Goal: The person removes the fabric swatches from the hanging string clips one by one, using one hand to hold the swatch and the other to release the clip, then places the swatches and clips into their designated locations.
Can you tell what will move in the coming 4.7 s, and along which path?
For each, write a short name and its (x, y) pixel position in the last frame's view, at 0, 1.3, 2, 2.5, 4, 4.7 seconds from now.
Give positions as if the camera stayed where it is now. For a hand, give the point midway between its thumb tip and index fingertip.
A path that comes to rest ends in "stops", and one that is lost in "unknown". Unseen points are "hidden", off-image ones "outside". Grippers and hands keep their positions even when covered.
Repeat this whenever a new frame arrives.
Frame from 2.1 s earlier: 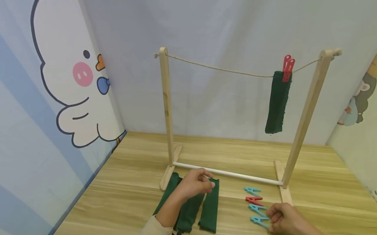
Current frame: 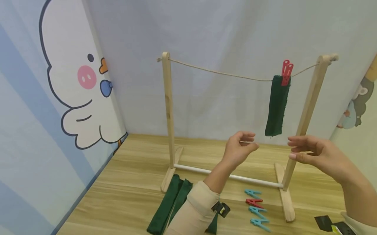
red plastic clothespin: (286, 72) (286, 72) (286, 72) (287, 74) (296, 75) (302, 68)
left hand: (251, 139) (269, 136) (265, 143) (260, 143) (257, 139) (252, 139)
right hand: (281, 145) (300, 102) (296, 81) (284, 73) (288, 79) (298, 71)

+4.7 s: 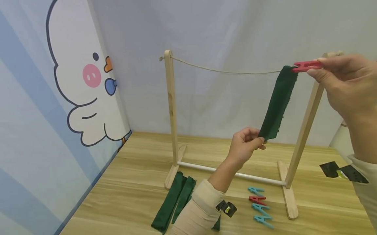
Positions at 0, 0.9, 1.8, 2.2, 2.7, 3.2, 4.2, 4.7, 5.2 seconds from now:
dark green fabric swatch: (279, 102) (243, 169) (242, 167) (239, 171) (240, 177) (238, 186) (235, 195) (234, 201) (234, 202)
red plastic clothespin: (307, 66) (313, 88) (305, 120) (302, 137) (303, 150) (302, 161) (286, 190) (281, 200) (276, 205)
left hand: (256, 137) (243, 151) (236, 161) (233, 162) (233, 172) (232, 182) (233, 201) (231, 211) (228, 215)
right hand: (304, 69) (309, 90) (303, 119) (300, 138) (302, 150) (299, 159) (281, 183) (280, 195) (276, 200)

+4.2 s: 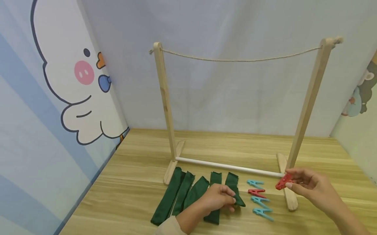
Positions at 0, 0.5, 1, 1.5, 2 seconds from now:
dark green fabric swatch: (233, 189) (232, 194) (232, 196) stops
red plastic clothespin: (284, 182) (279, 192) (275, 198) (270, 211) (267, 217)
left hand: (231, 195) (229, 204) (227, 208) (222, 214) (218, 212)
right hand: (279, 175) (278, 187) (274, 193) (270, 204) (268, 213)

